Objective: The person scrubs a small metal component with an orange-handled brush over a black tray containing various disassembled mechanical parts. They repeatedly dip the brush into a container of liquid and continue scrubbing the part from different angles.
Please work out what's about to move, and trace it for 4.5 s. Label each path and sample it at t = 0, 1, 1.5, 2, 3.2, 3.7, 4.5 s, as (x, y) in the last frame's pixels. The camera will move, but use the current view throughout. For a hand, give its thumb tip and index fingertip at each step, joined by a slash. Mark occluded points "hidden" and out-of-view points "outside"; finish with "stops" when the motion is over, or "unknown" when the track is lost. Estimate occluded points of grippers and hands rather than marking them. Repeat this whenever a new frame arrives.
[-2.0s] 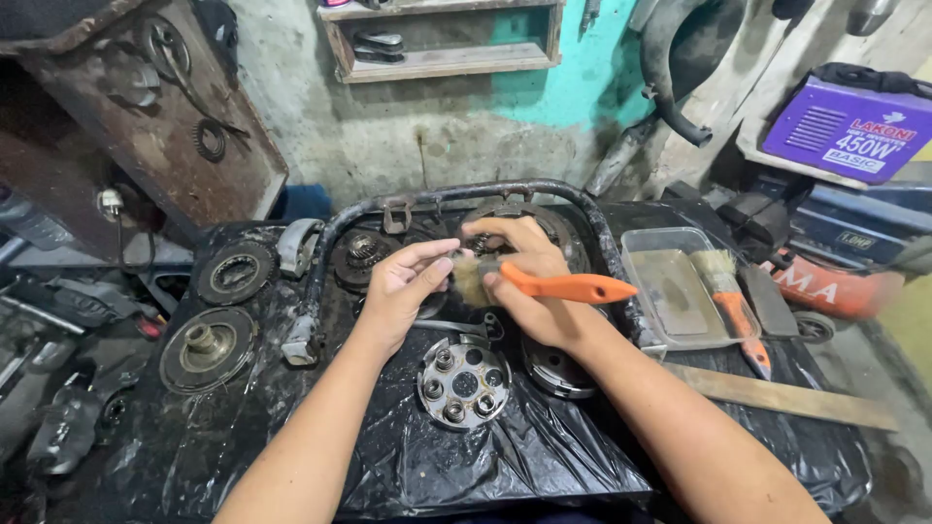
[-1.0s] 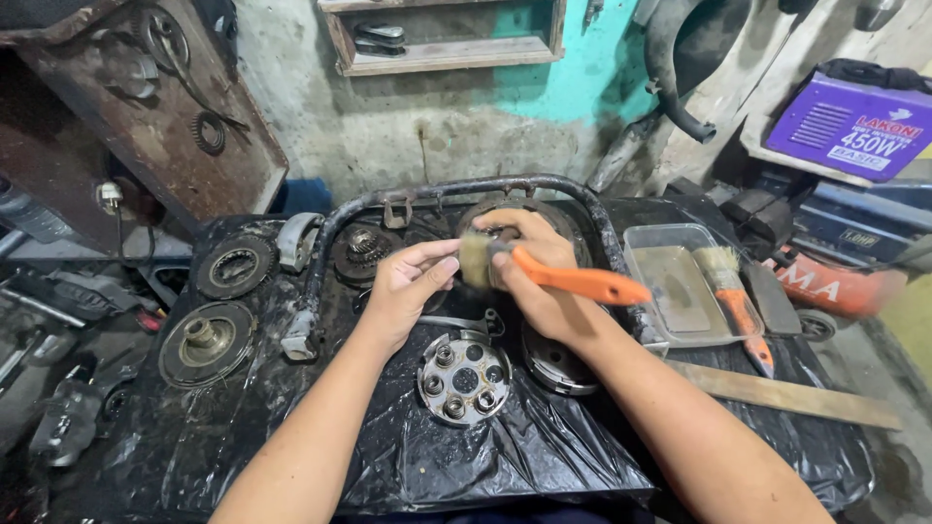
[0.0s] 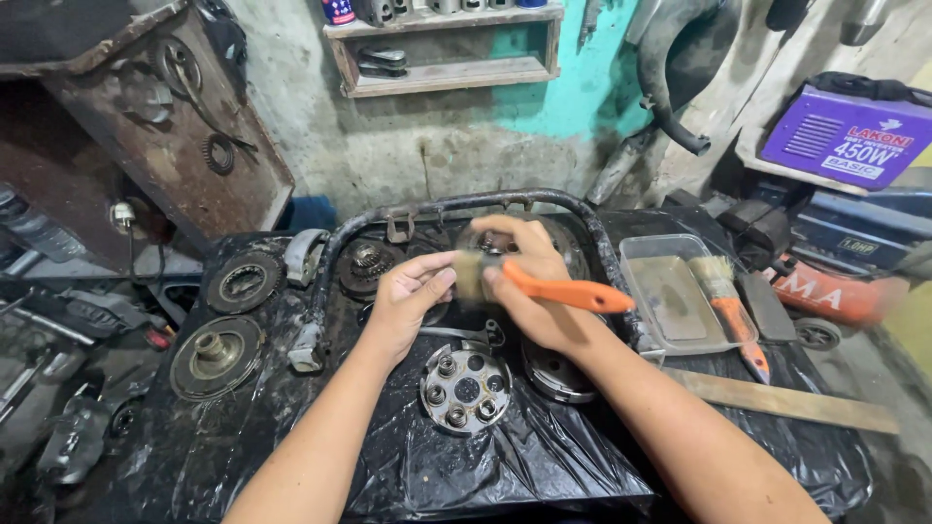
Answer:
right hand: (490, 273)/(499, 292) (500, 252)/(502, 269) (500, 250)/(500, 268) (493, 269)/(503, 286) (484, 293)/(484, 310) (495, 264)/(479, 270) (489, 272)/(498, 293)

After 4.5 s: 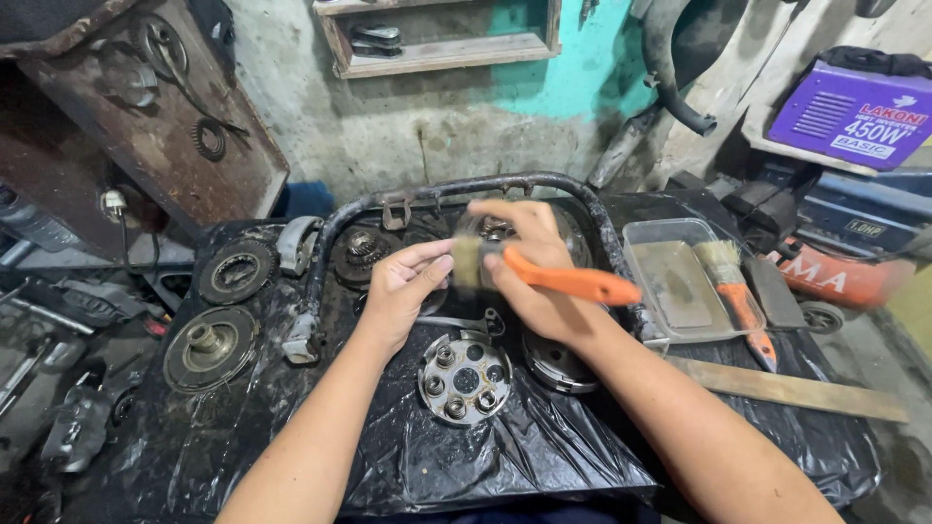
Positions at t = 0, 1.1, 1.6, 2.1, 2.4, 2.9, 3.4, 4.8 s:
orange-handled paintbrush: (542, 277) (533, 275) (540, 272) (546, 269) (542, 269) (534, 278) (539, 271) (517, 283)
right hand: (489, 259)/(498, 281) (481, 280)/(495, 300) (489, 264)/(497, 284) (501, 248)/(504, 265) (496, 246)/(502, 264) (482, 278)/(495, 301) (489, 264)/(499, 288) (473, 264)/(497, 273)

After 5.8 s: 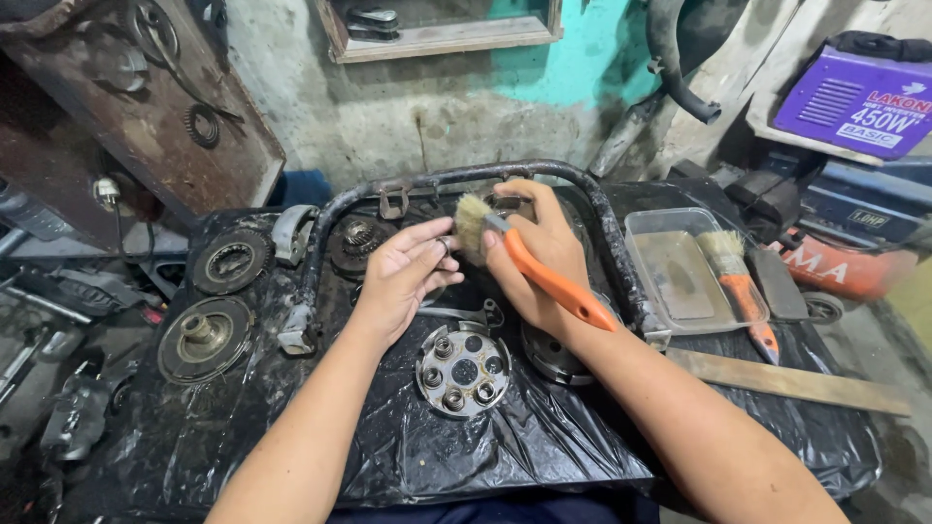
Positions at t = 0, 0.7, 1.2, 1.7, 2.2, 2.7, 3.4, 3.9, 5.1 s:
orange-handled paintbrush: (530, 266) (535, 266) (540, 251) stops
left hand: (443, 247)/(448, 224) (436, 252)/(442, 239) (439, 249)/(444, 240) (438, 248)/(445, 239) (441, 249)/(449, 241) stops
right hand: (486, 235)/(510, 254) (485, 237)/(502, 266) (490, 231)/(494, 250) (485, 233)/(493, 252) (480, 229)/(490, 255) (478, 234)/(472, 247) (490, 222)/(501, 252) (486, 226)/(500, 257) (481, 230)/(503, 275)

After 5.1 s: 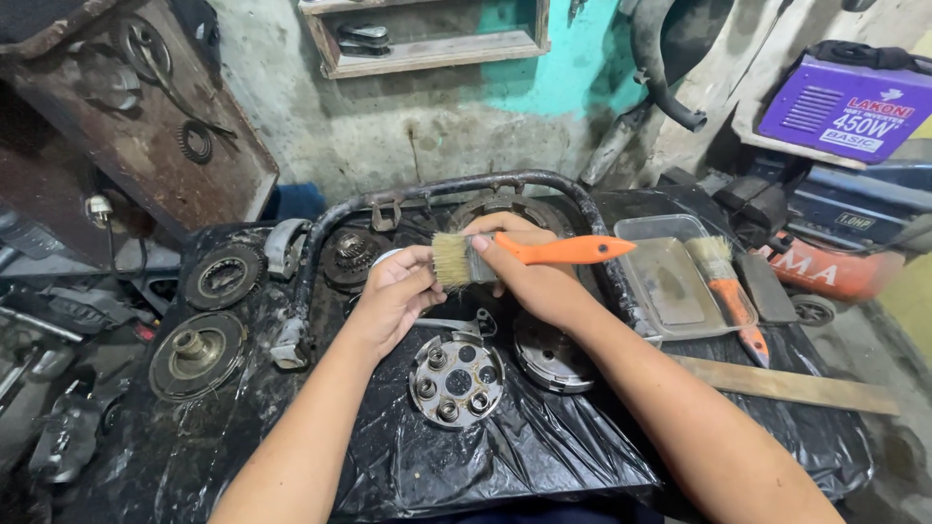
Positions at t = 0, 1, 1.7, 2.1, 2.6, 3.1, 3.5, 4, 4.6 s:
right hand: (471, 240)/(493, 285) (467, 243)/(485, 281) (472, 243)/(470, 269) (474, 242)/(484, 270) (477, 234)/(479, 260) (471, 242)/(485, 277) (471, 244)/(480, 275) (468, 246)/(476, 273) (468, 252)/(472, 270)

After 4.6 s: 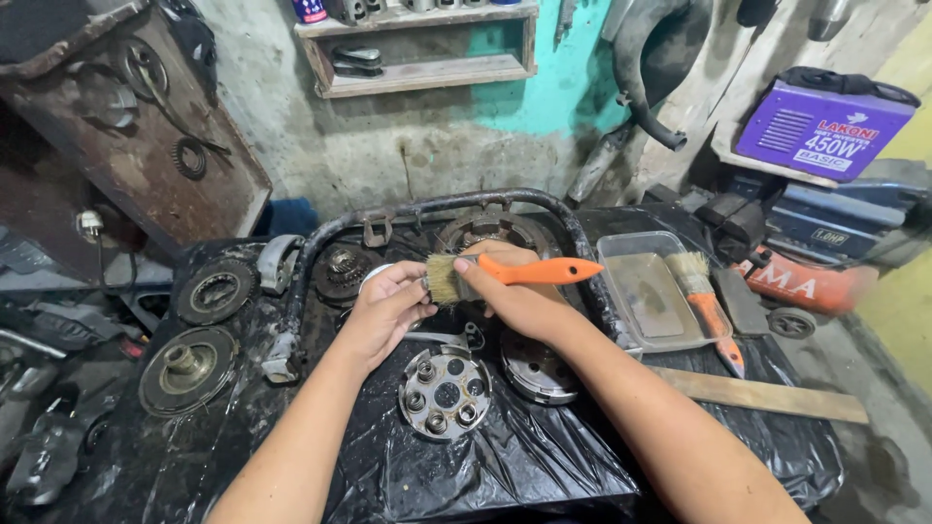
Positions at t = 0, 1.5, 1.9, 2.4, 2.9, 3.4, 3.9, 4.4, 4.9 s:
right hand: (455, 268)/(459, 284) (457, 258)/(454, 279) (457, 266)/(459, 285) (454, 262)/(464, 294) (458, 263)/(463, 289) (458, 261)/(466, 290) (460, 253)/(469, 285) (461, 251)/(471, 283) (464, 252)/(479, 284)

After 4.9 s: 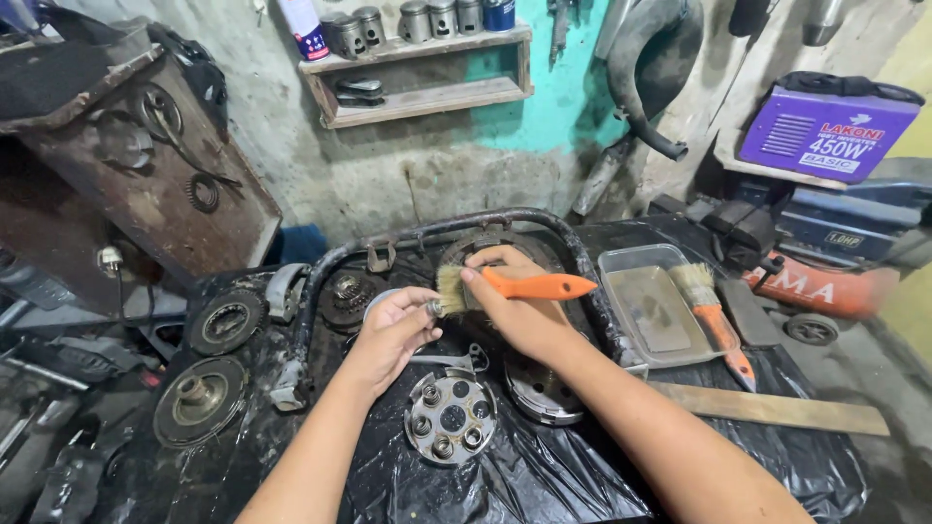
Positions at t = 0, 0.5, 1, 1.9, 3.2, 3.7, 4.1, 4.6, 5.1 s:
orange-handled paintbrush: (514, 287) (514, 287) (513, 290) (512, 296) (515, 294) (518, 289) (531, 278) (562, 261) (561, 267)
left hand: (433, 309)/(440, 297) (437, 308)/(442, 296) (437, 310)/(441, 298) (435, 309)/(439, 299) (438, 309)/(439, 296) (433, 308)/(426, 281) (440, 306)/(442, 295) (468, 318)/(469, 305) (480, 289)/(466, 279)
right hand: (464, 275)/(480, 306) (462, 277)/(474, 309) (457, 282)/(470, 316) (453, 289)/(477, 324) (458, 284)/(450, 290) (468, 275)/(451, 269) (482, 262)/(480, 274) (519, 233)/(516, 245) (517, 239)/(513, 251)

